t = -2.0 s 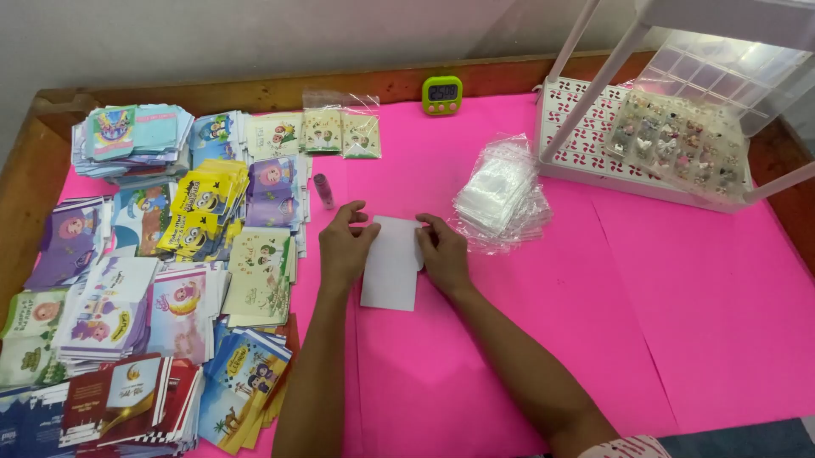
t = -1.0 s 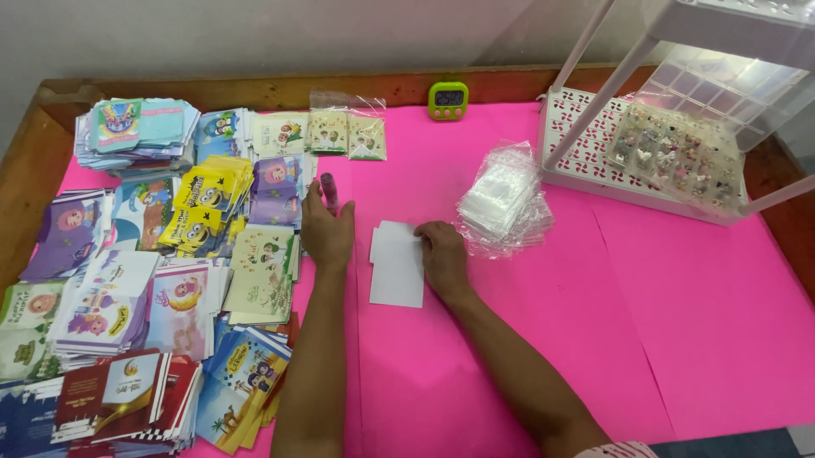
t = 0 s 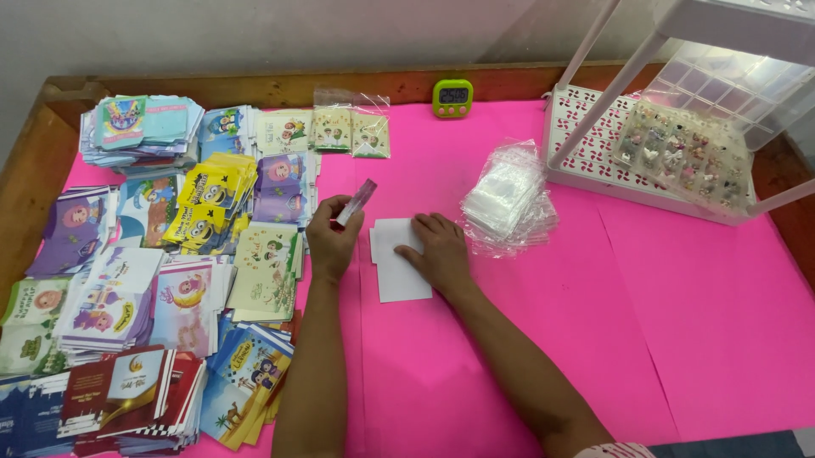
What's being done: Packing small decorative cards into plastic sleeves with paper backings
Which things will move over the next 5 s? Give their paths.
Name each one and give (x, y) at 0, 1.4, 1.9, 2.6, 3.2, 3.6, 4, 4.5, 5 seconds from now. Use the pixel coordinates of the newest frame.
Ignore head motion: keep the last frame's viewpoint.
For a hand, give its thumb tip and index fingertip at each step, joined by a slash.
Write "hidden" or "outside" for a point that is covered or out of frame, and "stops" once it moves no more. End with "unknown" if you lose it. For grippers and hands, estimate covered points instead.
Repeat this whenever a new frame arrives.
purple glue stick: (357, 201) (374, 211) (376, 222) (380, 237) (370, 215) (374, 209) (382, 205) (391, 205) (409, 203)
left hand: (361, 214)/(351, 200) (379, 216)/(376, 191) (380, 227)/(378, 203) (384, 242)/(385, 219) (377, 221)/(367, 200) (379, 216)/(373, 194) (384, 212)/(381, 189) (396, 212)/(395, 188) (412, 213)/(415, 189)

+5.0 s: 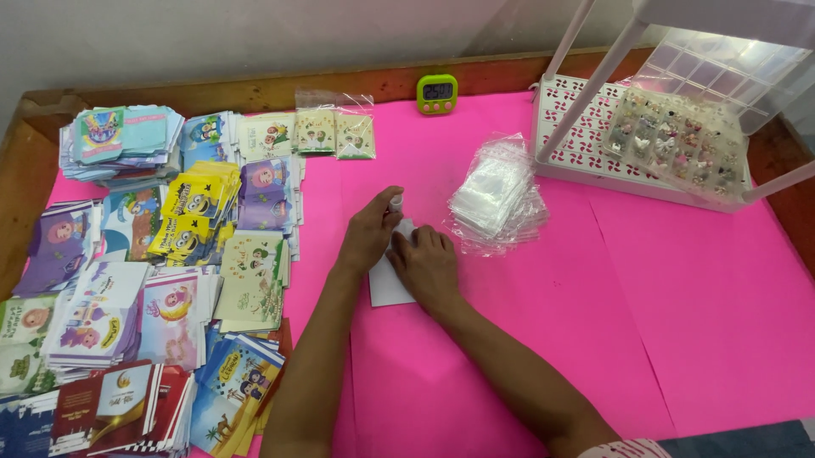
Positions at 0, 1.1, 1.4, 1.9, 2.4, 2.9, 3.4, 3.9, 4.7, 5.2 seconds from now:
purple glue stick: (395, 206) (391, 223) (358, 206) (330, 207) stops
left hand: (398, 216)/(400, 192) (387, 235)/(391, 213) (361, 216)/(345, 181) (336, 221)/(309, 188) (346, 252)/(352, 246) (360, 247)/(362, 244) (363, 239)/(364, 236) (370, 246)/(365, 234) (371, 252)/(369, 237) (365, 242)/(368, 234)
right hand: (391, 251)/(397, 238) (394, 248)/(397, 236) (391, 252)/(394, 225) (390, 252)/(395, 221) (389, 251)/(396, 222) (390, 251)/(396, 225) (388, 251)/(395, 225) (390, 251)/(395, 225) (390, 251)/(394, 216) (390, 250)/(394, 213)

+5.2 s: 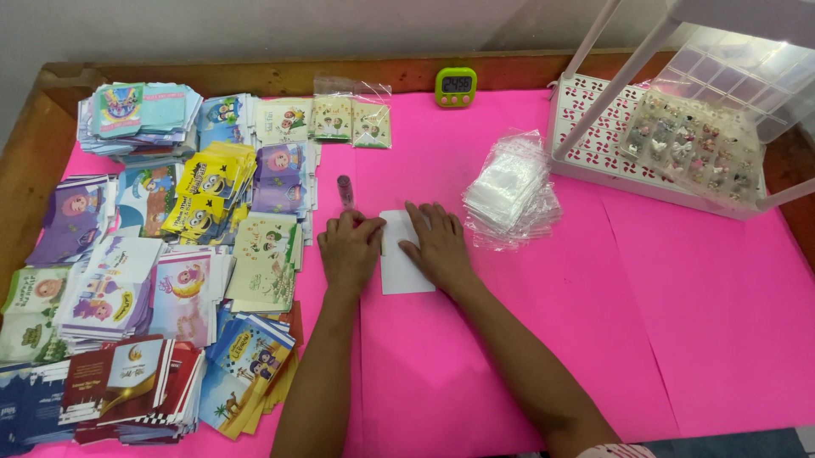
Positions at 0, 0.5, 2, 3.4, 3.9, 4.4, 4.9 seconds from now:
cream illustrated card envelope with white inside: (407, 252) (407, 256) (406, 257) (407, 248) (408, 234) stops
left hand: (377, 232)/(380, 224) (378, 230)/(386, 216) (377, 239)/(379, 227) (382, 259)/(382, 255) (390, 240)/(378, 247) (385, 232)/(375, 234) (443, 260)/(424, 222)
right hand: (401, 241)/(408, 204) (401, 243)/(408, 218) (400, 292)/(410, 228) (413, 299)/(410, 230) (417, 248)/(424, 203) (421, 240)/(409, 233) (415, 280)/(408, 240)

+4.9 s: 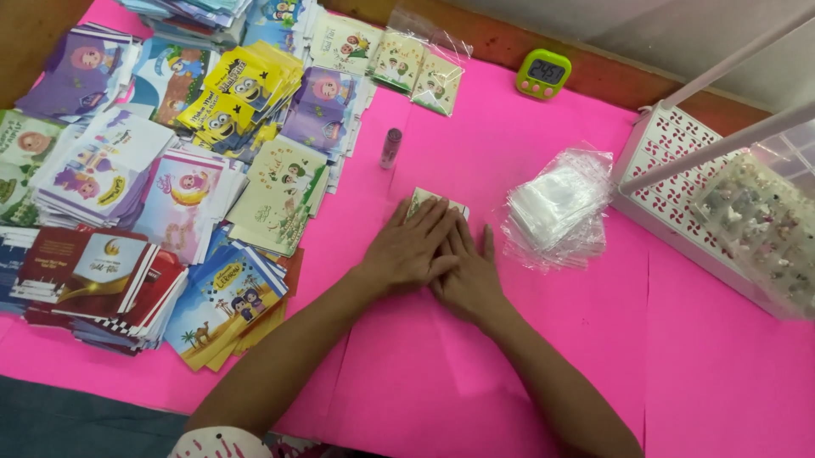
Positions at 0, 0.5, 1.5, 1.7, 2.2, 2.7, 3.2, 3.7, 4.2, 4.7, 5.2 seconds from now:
cream illustrated card envelope with white inside: (437, 214) (444, 219) (443, 221) (446, 238) (442, 223) (439, 224) (439, 224) (435, 210) (434, 204) (433, 217) (434, 225)
clear plastic sleeve: hidden hidden hidden hidden hidden hidden (482, 200) (437, 224) (469, 238) (461, 238) (450, 267)
left hand: (464, 260)/(456, 212) (436, 241)/(439, 215) (429, 234)/(439, 177) (447, 262)/(444, 187) (425, 222)/(439, 188) (422, 223)/(439, 187) (424, 222)/(428, 224) (414, 213)/(420, 217) (429, 202)/(428, 209) (431, 209)/(423, 214) (436, 229)/(421, 230)
right hand: (425, 269)/(431, 224) (446, 250)/(450, 214) (452, 232)/(468, 197) (463, 228)/(465, 228) (476, 225)/(488, 192) (473, 231)/(508, 209) (453, 239)/(457, 215) (432, 263)/(426, 254) (479, 250)/(491, 245) (475, 254)/(486, 231) (471, 219)/(426, 235)

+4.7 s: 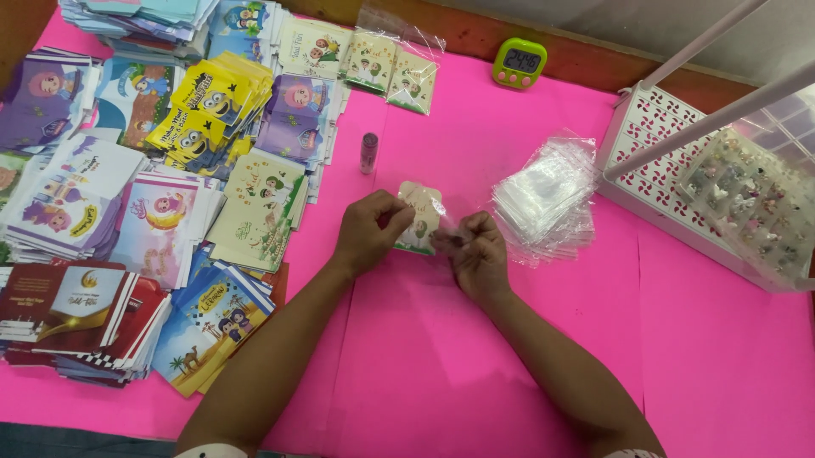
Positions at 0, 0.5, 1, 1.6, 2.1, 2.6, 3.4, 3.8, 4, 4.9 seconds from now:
cream illustrated card envelope with white inside: (418, 219) (419, 227) (417, 213) (410, 173) (421, 192) (411, 189) (409, 200) (408, 204) stops
clear plastic sleeve: (448, 237) (439, 268) (427, 269) (428, 260) (426, 262) (426, 262) (431, 264) stops
left hand: (414, 211)/(407, 217) (421, 231)/(406, 234) (414, 215)/(415, 217) (417, 230)/(401, 173) (416, 222)/(413, 191) (404, 212)/(405, 196) (390, 213)/(401, 210) (388, 216)/(399, 215) (387, 215)/(397, 215) (393, 208)/(386, 171)
right hand: (463, 252)/(473, 228) (457, 218)/(413, 236) (416, 237)/(418, 231) (426, 233)/(428, 217) (422, 229)/(427, 217) (432, 223)/(432, 214) (443, 220)/(435, 215) (440, 221)/(434, 219) (438, 224)/(433, 217) (429, 226)/(425, 225)

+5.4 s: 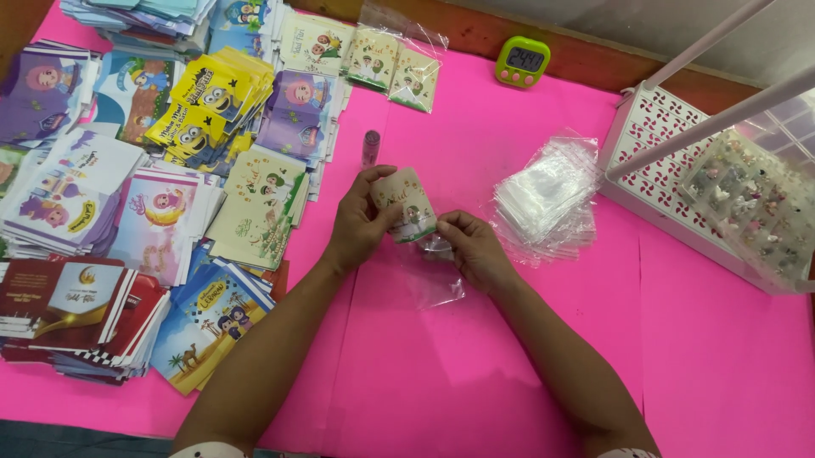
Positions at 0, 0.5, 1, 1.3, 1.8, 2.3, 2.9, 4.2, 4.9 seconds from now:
cream illustrated card envelope with white inside: (404, 205) (403, 206) (404, 205) (406, 213) (421, 224) (423, 228) (428, 226) (430, 247) (426, 239)
left hand: (394, 207)/(389, 171) (395, 205)/(389, 170) (394, 204)/(388, 169) (399, 211)/(397, 174) (412, 212)/(419, 190) (406, 201)/(421, 192) (402, 197)/(416, 188) (410, 200)/(421, 211) (414, 211)/(417, 207)
right hand: (435, 222)/(432, 220) (434, 222)/(429, 224) (433, 224)/(429, 228) (432, 227)/(428, 228) (428, 250)/(426, 234) (431, 250)/(429, 232) (433, 244)/(436, 210) (433, 243)/(437, 210) (427, 249)/(422, 233)

